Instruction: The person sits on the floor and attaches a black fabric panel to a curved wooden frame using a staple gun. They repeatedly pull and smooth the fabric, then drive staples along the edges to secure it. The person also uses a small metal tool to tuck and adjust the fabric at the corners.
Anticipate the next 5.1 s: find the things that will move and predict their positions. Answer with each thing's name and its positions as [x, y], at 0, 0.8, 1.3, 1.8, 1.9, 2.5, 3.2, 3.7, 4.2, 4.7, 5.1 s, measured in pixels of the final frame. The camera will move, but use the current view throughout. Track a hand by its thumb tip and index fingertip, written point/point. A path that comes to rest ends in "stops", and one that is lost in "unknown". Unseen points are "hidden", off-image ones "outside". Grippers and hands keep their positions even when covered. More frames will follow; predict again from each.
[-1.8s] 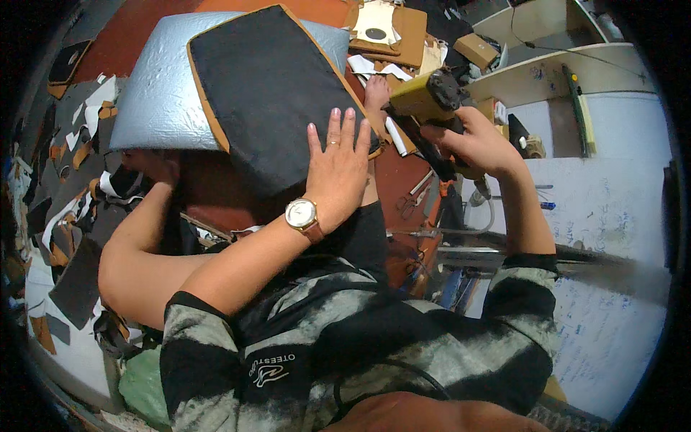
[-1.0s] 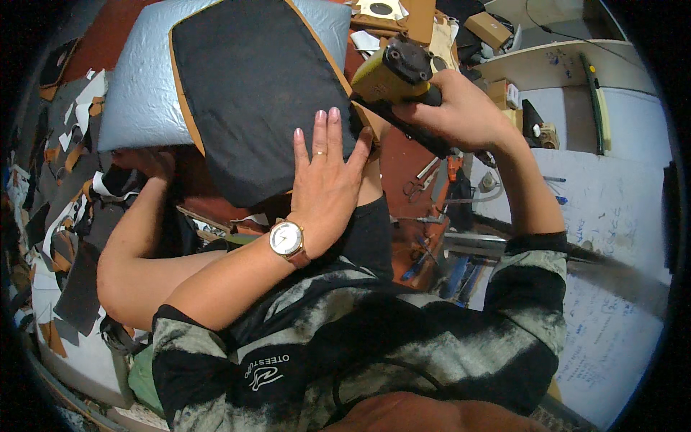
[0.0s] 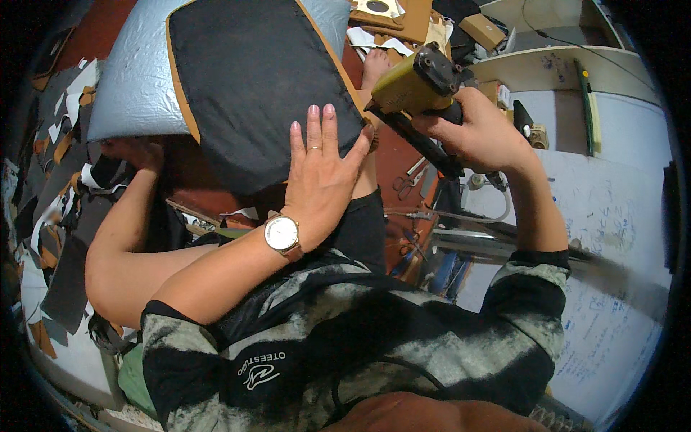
black fabric-covered panel with tan trim: [262, 84] [264, 86] [260, 82] [262, 73] [268, 72] [293, 84] [288, 71] stops
yellow pneumatic staple gun: [419, 91] [428, 106] [418, 110] [376, 195] hidden hidden hidden hidden hidden hidden hidden
left hand: [344, 158]/[368, 125] [353, 159]/[384, 132] [347, 163]/[363, 141] [205, 112]/[221, 120] [218, 110]/[232, 115] [244, 151]/[270, 117] [271, 126]/[284, 101] [290, 149]/[320, 117] [267, 150]/[296, 110] [283, 170]/[312, 142] [286, 175]/[315, 150]
right hand: [418, 123]/[418, 114] [428, 142]/[422, 125] [423, 143]/[421, 127] [369, 204]/[371, 196] [369, 195]/[372, 189] [352, 173]/[349, 148] [347, 141]/[350, 131] [341, 161]/[337, 143] [338, 165]/[338, 154] [336, 179]/[331, 163] [344, 181]/[335, 167]

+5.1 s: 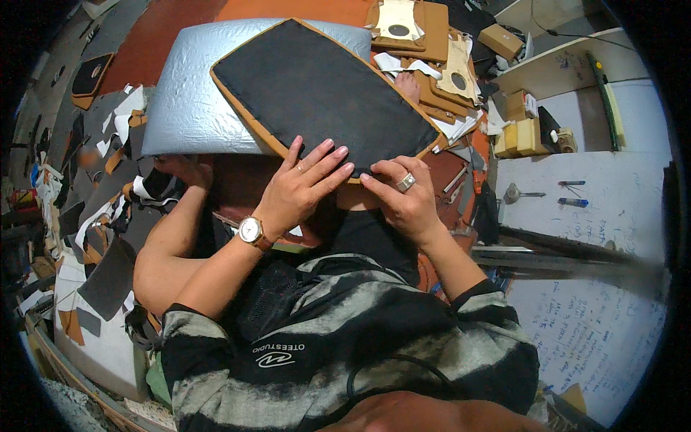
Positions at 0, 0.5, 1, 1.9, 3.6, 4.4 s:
black fabric-covered panel with tan trim: [321, 99] [318, 100] [319, 101] [316, 97] [301, 106] [282, 96]
yellow pneumatic staple gun: hidden hidden hidden [477, 137] [396, 143] [341, 126]
left hand: [325, 189]/[349, 166] [325, 185]/[348, 174] [325, 185]/[349, 173] [332, 182]/[354, 168] [315, 169]/[331, 144] [303, 160]/[255, 121]
right hand: [376, 193]/[367, 179] [404, 231]/[410, 231] [384, 246]/[387, 247] [480, 175]/[475, 158] [406, 182]/[417, 176] [355, 163]/[367, 152]

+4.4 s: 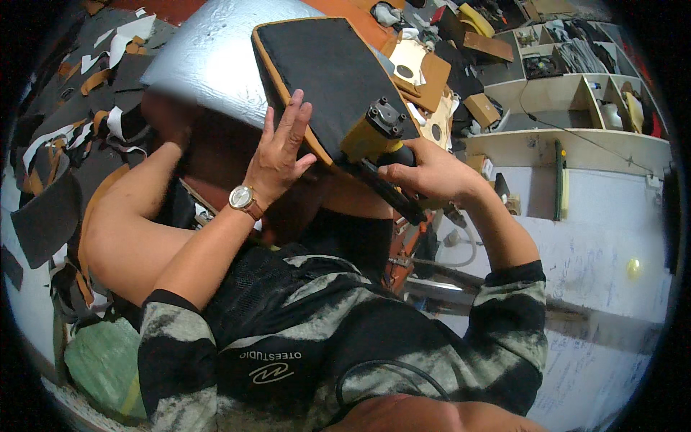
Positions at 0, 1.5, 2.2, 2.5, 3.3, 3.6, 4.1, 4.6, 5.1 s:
black fabric-covered panel with tan trim: [329, 89] [350, 97] [473, 79] [395, 154] [335, 175] [332, 174] [322, 178] stops
yellow pneumatic staple gun: [376, 138] [422, 231] [430, 222] [437, 222] [419, 217] [416, 190] [351, 104] [391, 164] [361, 211]
left hand: [311, 154]/[306, 100] [333, 128]/[334, 122] [423, 136]/[406, 99] [293, 174]/[263, 57] [326, 225]/[318, 165] [329, 229]/[320, 170] [329, 231]/[317, 173] [314, 216]/[309, 161] [245, 203]/[214, 162]
right hand: [384, 173]/[385, 167] [409, 236]/[406, 240] [415, 227]/[411, 229] [419, 227]/[416, 227] [407, 240]/[404, 221] [407, 218]/[399, 192] [351, 154]/[346, 136] [385, 198]/[378, 182] [360, 245]/[360, 228]

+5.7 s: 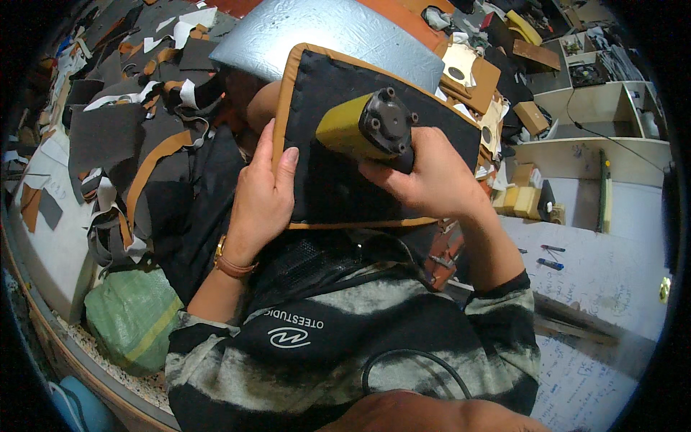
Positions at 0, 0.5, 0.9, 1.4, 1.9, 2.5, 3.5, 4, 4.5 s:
black fabric-covered panel with tan trim: [373, 146] [368, 149] [370, 152] [357, 145] [347, 134] [363, 150] [389, 163] stops
yellow pneumatic staple gun: [367, 130] [388, 94] [502, 161] [386, 275] [360, 265] hidden hidden hidden hidden
small blue-handled blade tool: hidden hidden hidden [416, 299] [407, 301] [396, 303] [417, 129] [393, 122] [402, 122]
left hand: [293, 149]/[276, 123] [292, 150]/[278, 122] [296, 157]/[280, 131] [289, 86]/[260, 68] [281, 79]/[243, 71] [286, 86]/[267, 76] [359, 203]/[370, 177] stops
right hand: [368, 169]/[367, 149] [384, 131]/[380, 115] [478, 183]/[475, 172] [376, 282]/[384, 276] [431, 245]/[427, 248] [402, 306]/[398, 311] [448, 133]/[429, 114] [412, 126]/[376, 121] [434, 135]/[410, 111]

